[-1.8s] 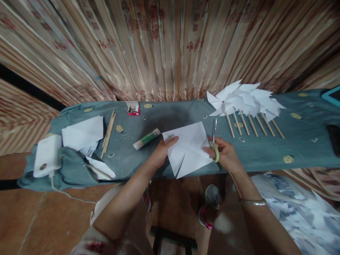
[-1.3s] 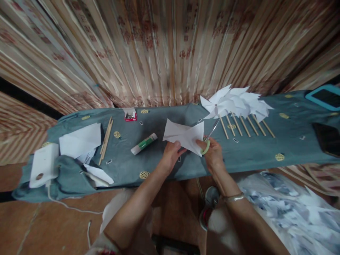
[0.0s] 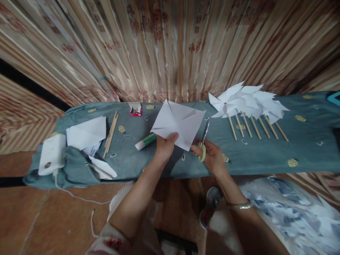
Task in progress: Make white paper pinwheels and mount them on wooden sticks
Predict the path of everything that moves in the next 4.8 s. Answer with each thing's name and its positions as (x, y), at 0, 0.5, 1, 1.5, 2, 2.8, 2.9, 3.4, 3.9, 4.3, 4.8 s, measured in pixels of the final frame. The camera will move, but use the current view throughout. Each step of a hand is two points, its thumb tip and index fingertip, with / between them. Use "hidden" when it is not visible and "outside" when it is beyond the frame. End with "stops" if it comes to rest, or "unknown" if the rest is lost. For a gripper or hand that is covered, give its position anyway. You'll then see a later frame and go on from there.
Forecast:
white paper square with diagonal cuts: (178, 124) (167, 120) (174, 123) (174, 123) (173, 123) (178, 125) (180, 127) (181, 127) (182, 130) stops
scissors with light green handles: (203, 143) (194, 162) (193, 160) (193, 159) (193, 158) (194, 157) stops
left hand: (178, 134)/(173, 126) (170, 128)/(165, 124) (175, 131)/(171, 127) (175, 132)/(172, 126) (175, 131)/(171, 128) (180, 135)/(174, 126) (181, 136)/(176, 127) (183, 137)/(178, 130) (184, 139)/(179, 132) (185, 139)/(180, 133) (185, 140)/(181, 134)
right hand: (190, 147)/(193, 144) (189, 170)/(186, 168) (187, 166)/(187, 168) (187, 164)/(187, 167) (187, 167)/(188, 166) (187, 165)/(187, 164) (188, 165)/(187, 164) (187, 164)/(188, 164) (188, 163)/(189, 164) (188, 164)/(190, 163) (187, 163)/(192, 164)

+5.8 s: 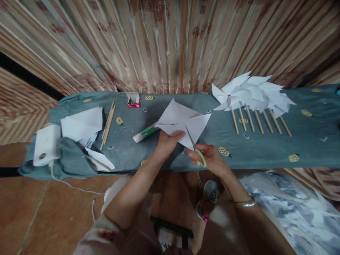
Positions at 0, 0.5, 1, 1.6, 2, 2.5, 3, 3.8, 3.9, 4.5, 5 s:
white paper square with diagonal cuts: (183, 123) (177, 119) (190, 131) (191, 136) (190, 137) (187, 136) stops
scissors with light green handles: (195, 149) (208, 154) (221, 139) (221, 139) (223, 140) stops
left hand: (185, 132)/(180, 125) (180, 129)/(174, 119) (194, 139)/(188, 130) (190, 146)/(187, 138) (175, 145)/(177, 130) (186, 154)/(188, 141) (180, 158)/(181, 144) (171, 159)/(172, 148) (171, 158)/(172, 148) (148, 138)/(149, 126) (146, 136)/(146, 129)
right hand: (186, 157)/(192, 159) (200, 162)/(204, 160) (222, 144)/(226, 137) (223, 142)/(227, 136) (224, 137)/(223, 133) (189, 143)/(187, 134) (198, 138)/(200, 129) (197, 139)/(200, 130) stops

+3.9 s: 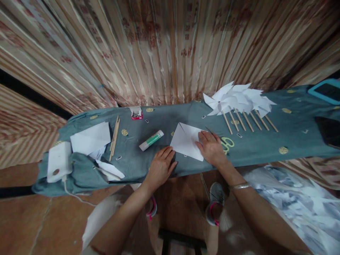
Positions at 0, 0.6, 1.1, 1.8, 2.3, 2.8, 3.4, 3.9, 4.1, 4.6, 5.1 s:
green and white glue stick: (151, 140) (152, 140) (153, 139) (156, 136) (155, 137) (170, 133) (188, 138) (192, 136) (199, 132) (211, 128) (206, 126)
white glue stick cap: (143, 147) hidden hidden hidden (147, 143) (160, 140) (177, 144) (178, 144) (174, 142) (161, 139) (161, 138)
left hand: (176, 162)/(176, 152) (154, 145)/(154, 134) (151, 144)/(151, 138) (156, 142)/(154, 135) (151, 143)/(150, 141) (167, 141)/(166, 141) (188, 144)/(186, 143) (187, 145)/(184, 142) (180, 145)/(178, 140) (154, 142)/(163, 131) (191, 150)/(193, 140)
right hand: (197, 142)/(199, 134) (196, 141)/(198, 134) (196, 140)/(198, 134) (196, 140)/(198, 134) (197, 140)/(198, 133) (197, 138)/(197, 132) (188, 140)/(185, 140) (191, 138)/(189, 139) (198, 132)/(196, 137) (204, 129)/(205, 132) (200, 129)/(201, 133)

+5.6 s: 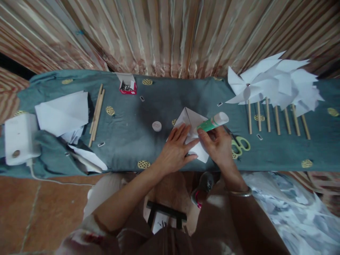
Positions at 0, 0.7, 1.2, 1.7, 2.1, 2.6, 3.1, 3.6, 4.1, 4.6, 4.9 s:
green and white glue stick: (211, 124) (205, 124) (202, 127) (204, 129) (207, 130) (210, 127) (208, 123) (204, 123) (206, 127) (213, 125) (239, 122)
right hand: (199, 130)/(203, 130) (193, 131)/(199, 129) (191, 134)/(197, 133) (193, 137)/(198, 135) (195, 138)/(200, 135) (199, 135)/(203, 132) (196, 131)/(201, 129) (193, 132)/(197, 129) (195, 136)/(199, 134) (202, 131)/(207, 129) (227, 121)/(226, 125)

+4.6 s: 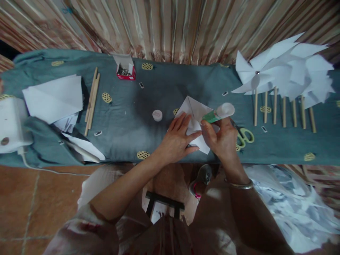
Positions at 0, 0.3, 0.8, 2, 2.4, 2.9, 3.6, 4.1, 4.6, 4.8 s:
green and white glue stick: (217, 115) (246, 110) (237, 118) (211, 124) (204, 126) (166, 109) (144, 108) stops
white glue stick cap: (157, 115) (157, 115) (159, 115) (187, 127) (185, 130) (150, 116) (132, 115) stops
left hand: (197, 149)/(201, 134) (197, 145)/(198, 129) (162, 119)/(164, 111) (191, 135)/(186, 123) (189, 136)/(186, 126) (161, 120)/(157, 110) (178, 141)/(180, 127) (197, 149)/(198, 144) (196, 141)/(196, 142) (195, 139)/(195, 139)
right hand: (205, 121)/(210, 120) (234, 110)/(231, 114) (237, 114)/(230, 119) (210, 125)/(207, 124) (202, 126)/(198, 126) (213, 126)/(207, 124) (210, 144)/(200, 134) (213, 145)/(201, 134) (207, 142)/(204, 137) (204, 136)/(202, 136)

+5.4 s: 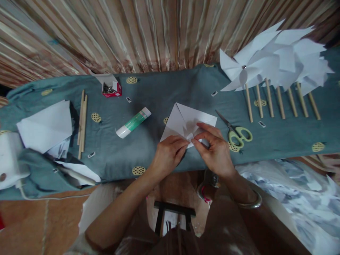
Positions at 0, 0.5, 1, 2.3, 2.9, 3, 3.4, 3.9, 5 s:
left hand: (188, 146)/(191, 146) (187, 144)/(191, 145) (187, 144)/(190, 145) (189, 148)/(189, 145) (188, 148)/(189, 145) (185, 147)/(187, 144) (171, 139)/(178, 134) (190, 151)/(189, 150) (194, 163)/(199, 154)
right hand: (193, 139)/(193, 141) (192, 139)/(193, 140) (192, 139)/(192, 140) (193, 143)/(183, 133) (205, 123)/(203, 111) (206, 122)/(206, 112) (206, 131)/(205, 126) (214, 136)/(206, 130) (200, 142)/(198, 143)

